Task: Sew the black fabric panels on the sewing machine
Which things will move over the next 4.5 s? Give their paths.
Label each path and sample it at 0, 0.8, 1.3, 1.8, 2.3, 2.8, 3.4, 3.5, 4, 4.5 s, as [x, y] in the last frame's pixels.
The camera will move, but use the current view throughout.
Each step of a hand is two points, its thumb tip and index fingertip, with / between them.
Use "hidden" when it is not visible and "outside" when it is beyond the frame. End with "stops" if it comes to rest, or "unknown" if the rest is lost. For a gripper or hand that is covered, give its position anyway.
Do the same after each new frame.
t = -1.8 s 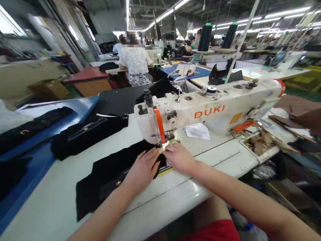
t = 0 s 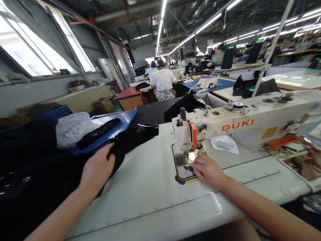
black fabric panel: [110, 157] [134, 137] stops
black fabric panel: hidden [30, 185] [31, 171] [148, 176] [152, 178] [153, 179] [154, 180] [155, 179] [149, 180] [150, 179]
white label strip: hidden hidden hidden hidden hidden [227, 142] [191, 171] [183, 167] [180, 164] [184, 163]
left hand: [112, 153]/[114, 144] [56, 175]/[51, 169] [47, 160]/[50, 166] [177, 168]/[178, 166] [181, 176]/[181, 165] [182, 174]/[181, 163] [185, 173]/[189, 167] [178, 168]/[182, 166] [175, 167]/[181, 165] [181, 166]/[186, 166]
right hand: [194, 167]/[190, 169] [194, 170]/[189, 172] [195, 169]/[190, 172] [206, 161]/[202, 162] [224, 147]/[224, 150] [226, 141]/[222, 143] [192, 170]/[190, 176] [197, 166]/[192, 167] [189, 183]/[186, 177] [190, 181]/[187, 177]

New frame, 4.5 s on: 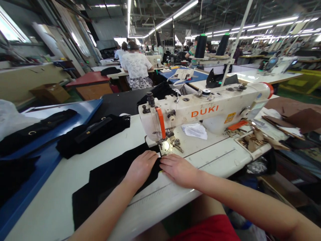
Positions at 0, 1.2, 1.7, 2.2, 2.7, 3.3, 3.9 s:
black fabric panel: [114, 180] [117, 179] [121, 173] [122, 170] [122, 170] [121, 170] [97, 201]
white label strip: [156, 156] [139, 161] [141, 157] [142, 154] [142, 155] [139, 164] [136, 176]
left hand: [153, 159]/[158, 159] [159, 163]/[160, 156] [160, 161]/[162, 153] [161, 159]/[163, 150] [161, 159]/[162, 151] [160, 154]/[161, 146] [117, 215]/[124, 188]
right hand: [162, 172]/[160, 169] [163, 161]/[162, 159] [164, 155]/[164, 155] [165, 152]/[166, 154] [165, 155]/[166, 156] [165, 153]/[166, 155] [166, 157]/[164, 160]

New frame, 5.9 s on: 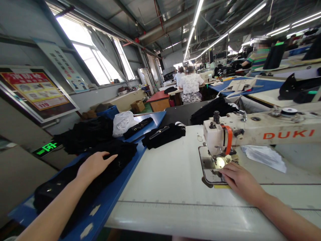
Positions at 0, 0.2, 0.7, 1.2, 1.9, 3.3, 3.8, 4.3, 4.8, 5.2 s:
black fabric panel: [104, 157] [106, 157] [135, 149] [181, 175] [183, 173] [190, 174] [186, 174] [185, 173] [187, 172] [187, 171]
white label strip: hidden hidden hidden hidden [260, 150] [227, 172] [209, 163] [212, 166] [215, 166] [216, 167]
right hand: [224, 174]/[219, 175] [224, 174]/[219, 175] [223, 172]/[218, 174] [223, 169]/[221, 172] [263, 158]/[261, 158] [229, 176]/[227, 179] [222, 180]/[217, 174] [218, 190]/[214, 183] [219, 189]/[215, 183] [220, 188]/[216, 183]

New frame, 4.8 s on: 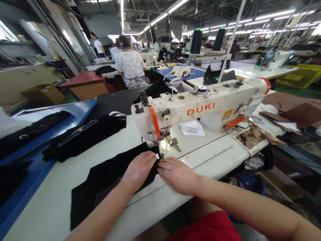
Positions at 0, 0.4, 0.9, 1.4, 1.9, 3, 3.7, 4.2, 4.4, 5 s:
black fabric panel: [113, 182] [113, 182] [114, 181] [114, 182] [112, 187] [117, 174] [117, 173] [115, 172] [115, 172] [99, 193]
white label strip: [156, 156] [157, 156] [156, 156] [155, 157] [155, 159] [139, 155] [139, 154] [139, 154] [139, 151] [141, 162]
left hand: [152, 161]/[157, 160] [154, 160]/[159, 160] [154, 162]/[160, 159] [153, 156]/[155, 146] [151, 162]/[156, 152] [156, 158]/[159, 151] [156, 158]/[159, 150] [156, 158]/[160, 150] [156, 155]/[158, 147] [141, 190]/[138, 165]
right hand: [160, 177]/[157, 173] [160, 177]/[157, 173] [162, 163]/[160, 161] [161, 160]/[162, 161] [160, 164]/[162, 164] [162, 153]/[162, 154] [162, 153]/[162, 153] [162, 154]/[163, 154] [162, 153]/[163, 154] [163, 156]/[162, 158]

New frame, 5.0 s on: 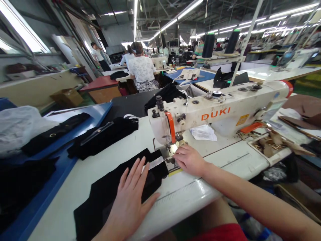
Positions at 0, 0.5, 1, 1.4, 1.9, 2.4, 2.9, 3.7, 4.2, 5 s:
black fabric panel: [118, 191] [64, 130] [102, 136] stops
black fabric panel: hidden hidden outside outside outside outside [124, 182] [129, 181] stops
white label strip: hidden hidden hidden hidden hidden hidden hidden [203, 132] [203, 134] [194, 146]
left hand: [154, 192]/[151, 167] [70, 132]/[73, 121] [74, 164]/[69, 149] outside outside [6, 178]/[11, 184] [163, 163]/[162, 173] [164, 172]/[164, 157] [163, 172]/[164, 158] [172, 184]/[176, 169]
right hand: [175, 159]/[174, 161] [175, 160]/[173, 163] [176, 163]/[172, 165] [176, 164]/[173, 166] [176, 163]/[174, 166] [176, 162]/[172, 164] [176, 159]/[175, 162] [207, 138]/[206, 140] [206, 136]/[205, 138] [204, 143]/[198, 143]

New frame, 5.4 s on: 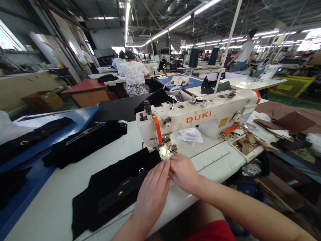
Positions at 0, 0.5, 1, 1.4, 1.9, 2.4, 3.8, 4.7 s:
black fabric panel: [116, 188] [115, 187] [112, 189] [112, 190] [112, 190] [113, 188] [116, 180] [117, 178]
white label strip: [169, 160] [149, 161] [153, 164] [139, 163] [138, 166] [138, 168] [141, 161] [140, 158]
left hand: [166, 179]/[169, 162] [144, 165]/[150, 161] [147, 171]/[155, 167] [152, 167]/[157, 166] [153, 168]/[158, 166] [155, 171]/[159, 165] [157, 165]/[161, 158] [157, 162]/[159, 155]
right hand: [167, 167]/[167, 170] [161, 176]/[157, 171] [156, 192]/[152, 179] [158, 193]/[153, 179] [158, 193]/[153, 179] [160, 170]/[159, 169] [163, 163]/[161, 162] [163, 161]/[161, 160]

